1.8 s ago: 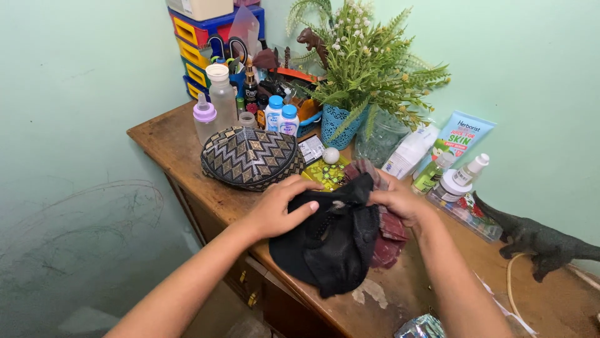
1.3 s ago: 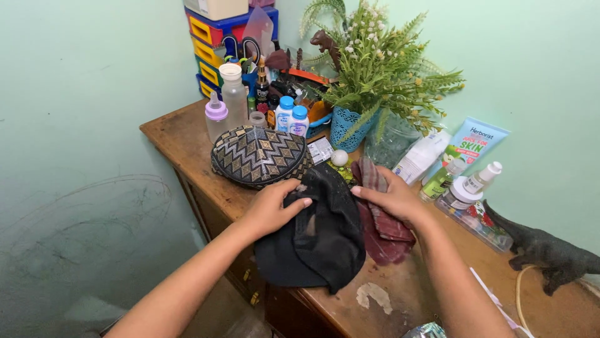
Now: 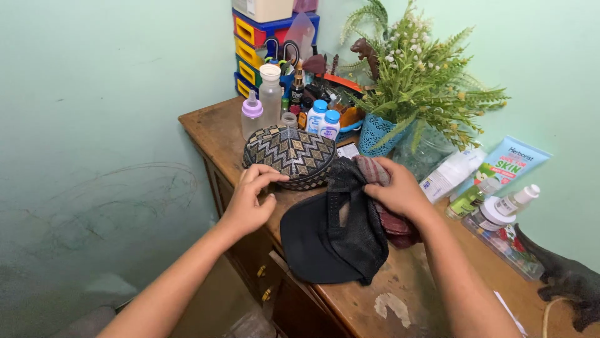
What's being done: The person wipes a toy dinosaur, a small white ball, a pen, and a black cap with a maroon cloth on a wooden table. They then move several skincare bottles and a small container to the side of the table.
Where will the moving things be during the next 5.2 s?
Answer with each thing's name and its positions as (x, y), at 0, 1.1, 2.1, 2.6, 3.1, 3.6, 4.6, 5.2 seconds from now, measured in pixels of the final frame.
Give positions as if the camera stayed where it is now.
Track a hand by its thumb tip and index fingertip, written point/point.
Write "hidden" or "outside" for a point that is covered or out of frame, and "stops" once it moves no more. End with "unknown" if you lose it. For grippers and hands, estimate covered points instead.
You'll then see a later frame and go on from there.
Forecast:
black cap: (334, 230) (324, 270) (327, 280) (325, 280) (327, 272) (314, 248) (335, 213) (350, 251)
maroon striped cloth: (392, 214) (340, 223) (350, 227) (341, 228) (348, 217) (355, 221) (379, 211) (381, 210)
left hand: (273, 196)/(285, 180) (334, 216)/(335, 212) (325, 230)/(333, 220) (324, 225)/(333, 190) (328, 226)/(338, 192) (317, 203)/(321, 165) (324, 201)/(309, 167) (351, 198)/(340, 192)
right hand: (363, 188)/(364, 161) (320, 194)/(320, 182) (327, 190)/(330, 184) (315, 208)/(331, 182) (345, 173)/(341, 175) (330, 200)/(335, 179) (363, 188)/(364, 182) (371, 193)/(364, 189)

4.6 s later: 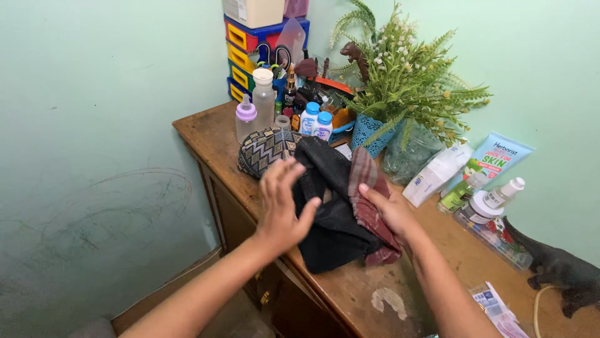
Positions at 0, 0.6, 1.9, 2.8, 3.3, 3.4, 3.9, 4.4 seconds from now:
black cap: (330, 211) (346, 247) (351, 243) (330, 204) (343, 244) (340, 239) (333, 229) (329, 204)
maroon striped cloth: (372, 208) (374, 206) (343, 210) (382, 240) (355, 235) (356, 235) (370, 259) (376, 211)
left hand: (318, 199)/(302, 166) (344, 196)/(334, 190) (319, 164)/(317, 171) (297, 154)/(295, 155) (336, 249)/(339, 226) (330, 282)/(337, 242) (308, 249)/(323, 247) (322, 231)/(336, 225)
right hand: (357, 186)/(357, 180) (364, 191)/(357, 187) (368, 217)/(347, 210) (399, 233)/(375, 228) (377, 239)/(365, 229) (376, 238)/(366, 232) (394, 258)/(380, 255) (393, 225)/(381, 202)

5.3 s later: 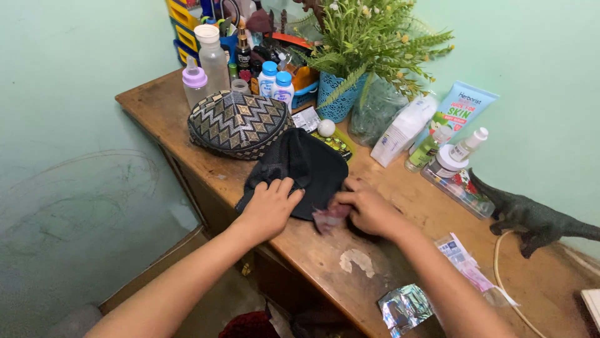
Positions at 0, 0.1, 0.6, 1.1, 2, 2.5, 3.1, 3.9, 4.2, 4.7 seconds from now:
black cap: (298, 172) (299, 172) (297, 169) (298, 170) (304, 183) (325, 194) (346, 191) (338, 167) (347, 165) (351, 161)
maroon striped cloth: (331, 218) (349, 223) (342, 202) (338, 198) (370, 177) (399, 204) (413, 219) (424, 260) (421, 260) (406, 284)
left hand: (290, 204)/(295, 197) (287, 204)/(295, 196) (291, 208)/(298, 199) (293, 209)/(297, 204) (297, 218)/(297, 213) (309, 228)/(324, 223) (326, 221)/(345, 212) (322, 214)/(342, 192) (324, 209)/(349, 190) (329, 210)/(351, 189)
right hand: (349, 211)/(336, 210) (365, 211)/(347, 211) (311, 228)/(312, 209) (320, 231)/(314, 209) (356, 208)/(351, 191) (388, 170)/(399, 152) (393, 174)/(397, 165) (393, 204)/(397, 185) (381, 208)/(391, 189) (375, 214)/(377, 174)

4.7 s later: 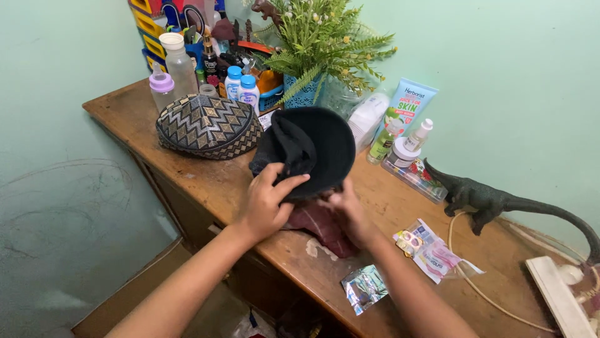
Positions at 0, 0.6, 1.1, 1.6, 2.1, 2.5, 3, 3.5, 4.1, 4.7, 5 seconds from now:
black cap: (306, 150) (324, 160) (306, 143) (320, 161) (328, 160) (334, 171) (296, 168) (284, 194) (279, 194) (276, 189) (276, 190)
white skincare package: (367, 120) (367, 120) (367, 120) (367, 120) (367, 120) (367, 120) (367, 120) (367, 120) (367, 120) (351, 130) (344, 134)
left hand: (289, 197)/(307, 176) (294, 175)/(295, 144) (325, 187)/(295, 153) (314, 183)/(310, 168) (294, 176)/(307, 167) (323, 192)/(316, 176) (266, 173)/(266, 162) (253, 187)/(255, 184) (253, 182)/(253, 181) (247, 179)/(249, 178) (248, 179)/(250, 177)
right hand: (329, 197)/(333, 163) (346, 185)/(348, 179) (330, 190)/(332, 146) (321, 202)/(323, 163) (351, 184)/(387, 144) (361, 189)/(368, 170) (329, 222)/(334, 202) (322, 195)/(319, 186) (415, 107)/(422, 87) (356, 124)/(355, 118) (345, 140)/(343, 127)

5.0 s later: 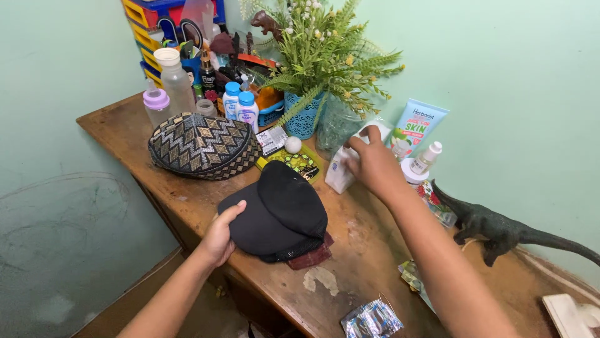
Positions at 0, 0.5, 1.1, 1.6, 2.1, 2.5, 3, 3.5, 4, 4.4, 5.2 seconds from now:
white skincare package: (349, 161) (366, 153) (373, 145) stops
small green bottle: (400, 150) (393, 160) (386, 168) (341, 164) (334, 155) (339, 148) stops
white jar topped with a small serum bottle: (416, 169) (416, 169) (416, 169) (416, 169) (416, 169) (416, 169) (415, 172) (409, 173) (360, 181) (338, 179) (332, 176)
right hand: (350, 162)/(348, 149) (359, 158)/(371, 124) (400, 163)/(396, 152) (352, 153)/(350, 143) (344, 142)/(345, 134) (356, 143)/(360, 134) (400, 179)/(451, 157) (393, 179)/(437, 162) (344, 192)/(382, 162) (324, 189)/(359, 158) (318, 186)/(351, 154)

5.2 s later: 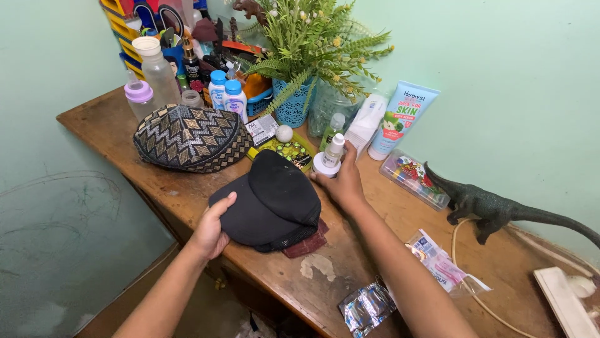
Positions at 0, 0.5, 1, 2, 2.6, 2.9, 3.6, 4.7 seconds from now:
light blue Herborist tube: (403, 116) (403, 116) (403, 116) (400, 115) (391, 110) stops
right hand: (312, 174)/(344, 140) (362, 137)/(383, 128) (370, 130)/(369, 126) (383, 139)/(405, 129) (389, 155)/(401, 142) (362, 167)/(360, 156) (381, 178)/(393, 158) (446, 203)/(460, 177)

